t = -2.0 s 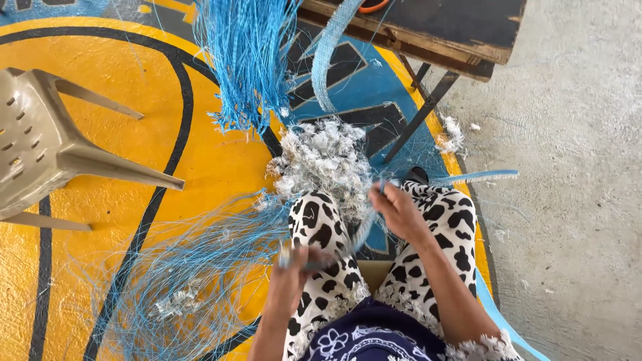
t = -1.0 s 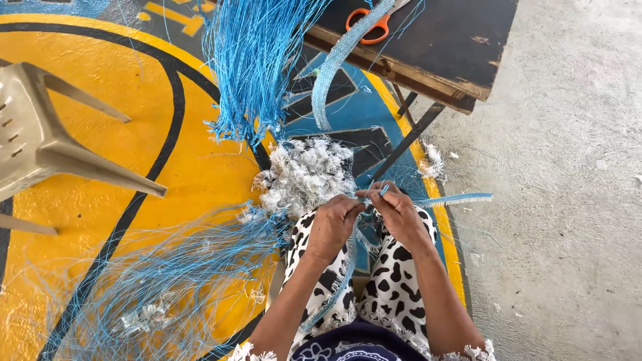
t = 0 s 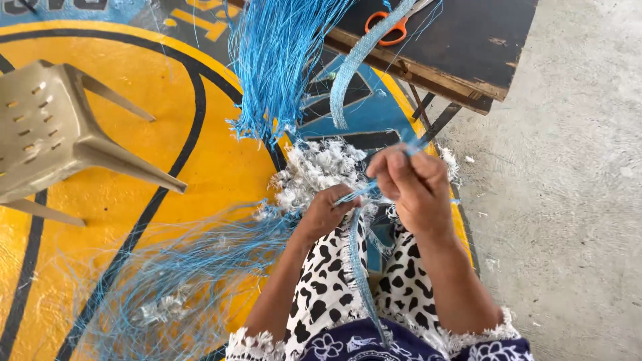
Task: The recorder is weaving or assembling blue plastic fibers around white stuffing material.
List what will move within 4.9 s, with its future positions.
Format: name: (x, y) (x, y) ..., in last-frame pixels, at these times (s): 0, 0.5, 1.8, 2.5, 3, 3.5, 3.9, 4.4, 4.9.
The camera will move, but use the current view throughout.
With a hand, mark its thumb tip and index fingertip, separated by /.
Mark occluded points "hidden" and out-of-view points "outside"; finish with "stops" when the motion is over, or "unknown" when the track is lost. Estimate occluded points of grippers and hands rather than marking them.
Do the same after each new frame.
frayed blue woven strip: (358, 261) (363, 279) (363, 248) (364, 238) (362, 287) stops
bunch of long blue plastic strands: (369, 187) (316, 155) (398, 104) (420, 118) (398, 133) (399, 113) (315, 195) (343, 206) (328, 215)
left hand: (360, 200)/(359, 200) (362, 240)/(328, 217) (365, 283)/(365, 280) (373, 276)/(373, 268) (381, 171)/(356, 133) (161, 159)/(161, 159) (288, 213)/(281, 193) (317, 217)/(311, 229) (311, 215)/(303, 227)
right hand: (391, 154)/(373, 175) (319, 149)/(303, 172) (403, 71)/(389, 89) (423, 95)/(409, 112) (447, 70)/(414, 101) outside/(640, 94) (339, 173)/(328, 188) (371, 186)/(367, 185) (351, 222)/(343, 219)

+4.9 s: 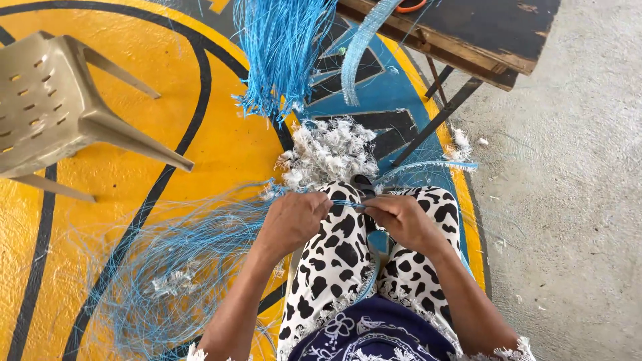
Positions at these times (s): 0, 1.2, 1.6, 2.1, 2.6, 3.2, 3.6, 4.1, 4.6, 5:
bunch of long blue plastic strands: (345, 204) (340, 207) (340, 214) (329, 190) (334, 204) (346, 215) (318, 225) (289, 219) (154, 224) hidden
left hand: (328, 203)/(319, 215) (334, 196)/(329, 212) (345, 230)/(342, 242) (331, 197)/(324, 212) (335, 210)/(336, 220) (335, 230)/(336, 226) (319, 231)/(319, 233) (246, 241)/(236, 250) (17, 288)/(18, 272) (282, 265)/(287, 250)
right hand: (368, 212)/(360, 208) (348, 213)/(344, 213) (357, 215)/(354, 217) (346, 200)/(340, 189) (345, 208)/(346, 209) (361, 193)/(359, 194) (336, 236)/(323, 223) (342, 202)/(342, 210) (309, 178)/(310, 176) (319, 183)/(313, 171)

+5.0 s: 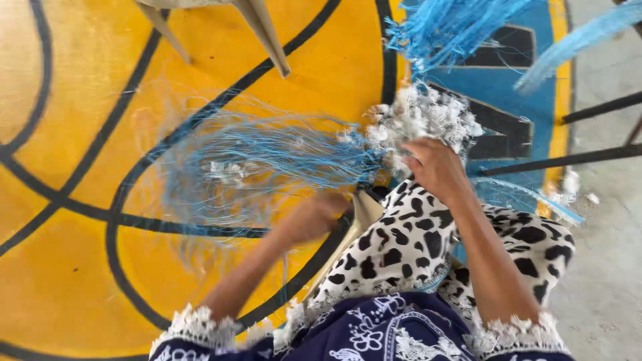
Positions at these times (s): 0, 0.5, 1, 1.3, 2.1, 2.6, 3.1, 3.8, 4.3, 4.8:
frayed blue woven strip: (439, 278) (440, 231) (459, 204) (477, 200) (482, 197) (507, 197) (471, 211) (463, 194) (459, 189) (455, 195)
thin bunch of blue plastic strands: hidden hidden hidden hidden hidden hidden (619, 211) (558, 143) (472, 173) (453, 198)
left hand: (330, 222)/(342, 211) (383, 272)/(403, 272) (448, 215)/(448, 211) (453, 203)/(458, 199) (441, 187)/(449, 178) (453, 178)/(455, 184) (448, 195)/(452, 204) (425, 172)/(430, 171) (429, 178)/(426, 179) (441, 183)/(435, 182)
right hand: (402, 161)/(401, 147) (420, 266)/(416, 257) (440, 224)/(442, 221) (458, 218)/(457, 213) (502, 205)/(491, 200) (540, 189)/(519, 199) outside (583, 142)/(550, 160) (474, 176)/(465, 174) (446, 200)/(447, 199)

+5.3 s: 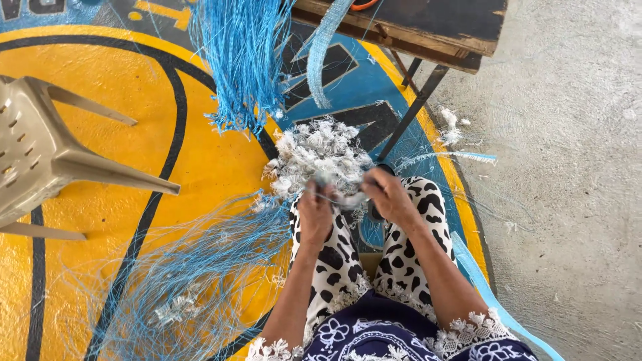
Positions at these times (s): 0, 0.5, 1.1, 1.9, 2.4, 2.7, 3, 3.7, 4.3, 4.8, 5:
frayed blue woven strip: (344, 199) (348, 202) (337, 206) (353, 200) (354, 192) (370, 205) (351, 197) (329, 192) (334, 195) (335, 190) (335, 188)
thin bunch of blue plastic strands: (368, 182) (365, 178) (357, 188) (364, 178) (373, 175) (382, 158) (416, 158) (389, 121) (384, 153) (356, 184) (355, 178)
left hand: (325, 186)/(328, 189) (338, 189)/(345, 197) (330, 199)/(336, 203) (358, 192)/(348, 204) (369, 197)/(363, 184) (386, 213)/(387, 207) (353, 195)/(359, 196) (328, 185)/(333, 177) (333, 199)/(327, 191) (334, 187)/(320, 203) (330, 181)/(330, 179)
right hand: (366, 185)/(366, 191) (362, 180)/(354, 183) (353, 192)/(350, 195) (368, 178)/(349, 175) (371, 176)/(354, 180) (396, 165)/(378, 177) (456, 89)/(439, 105) (387, 108)/(390, 131) (378, 142)/(383, 105) (344, 190)/(344, 188) (351, 181)/(350, 183)

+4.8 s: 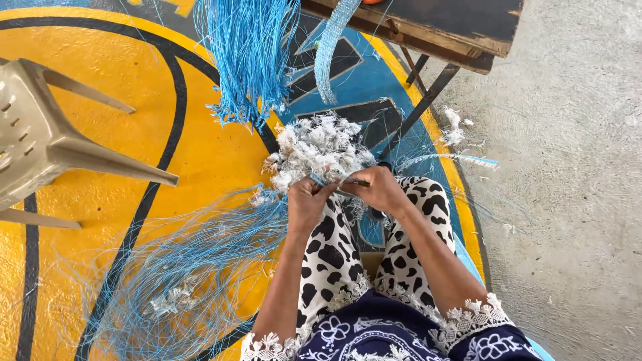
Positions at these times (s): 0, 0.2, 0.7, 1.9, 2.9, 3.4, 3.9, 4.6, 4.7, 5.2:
frayed blue woven strip: (334, 188) (335, 185) (345, 184) (342, 186) (326, 189) (330, 188) (334, 187) (339, 182) (340, 183) (348, 190)
thin bunch of blue plastic strands: (356, 182) (355, 175) (365, 168) (494, 138) (452, 68) (350, 188) (355, 181) (362, 171) (357, 169) (374, 156)
left hand: (333, 185)/(319, 199) (330, 178)/(330, 176) (357, 183)/(351, 180) (340, 172)/(347, 178) (313, 185)/(319, 170) (329, 184)/(322, 164) (331, 185)/(328, 183) (347, 185)/(346, 183) (350, 185)/(348, 184) (346, 180)/(360, 180)
right hand: (344, 188)/(344, 185) (351, 179)/(349, 181) (357, 171)/(355, 173) (517, 73)/(502, 96) (419, 72)/(415, 90) (341, 200)/(341, 196) (347, 186)/(345, 184) (352, 175)/(345, 176) (351, 170)/(344, 177) (370, 153)/(365, 171)

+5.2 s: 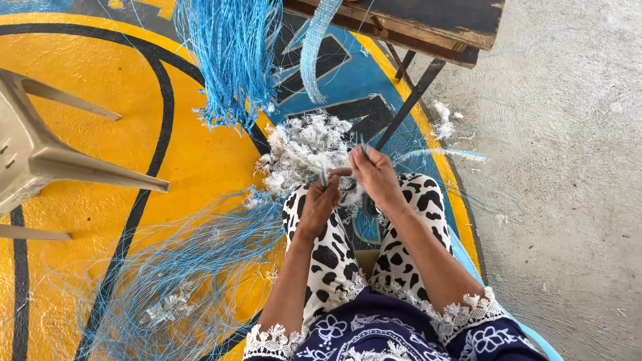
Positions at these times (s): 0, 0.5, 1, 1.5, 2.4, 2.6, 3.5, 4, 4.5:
frayed blue woven strip: (339, 188) (338, 189) (327, 186) (321, 186) (325, 179) (326, 183) (317, 188) (334, 188) (346, 191)
thin bunch of blue plastic strands: (362, 152) (462, 107) (355, 185) (436, 74) (346, 177) (344, 183) (384, 158) (356, 176) (373, 162)
left hand: (337, 178)/(351, 177) (341, 183)/(346, 191) (324, 174)/(333, 178) (301, 182)/(304, 173) (329, 181)/(323, 186) (330, 186)/(327, 183) (294, 180)/(310, 172) (335, 181)/(335, 180) (357, 186)/(362, 186)
right hand: (358, 150)/(354, 168) (521, 55)/(493, 74) (335, 199)/(333, 180) (448, 70)/(436, 96) (331, 184)/(337, 184) (333, 191)/(337, 189) (375, 158)/(372, 161) (344, 181)/(339, 181) (364, 157)/(361, 173)

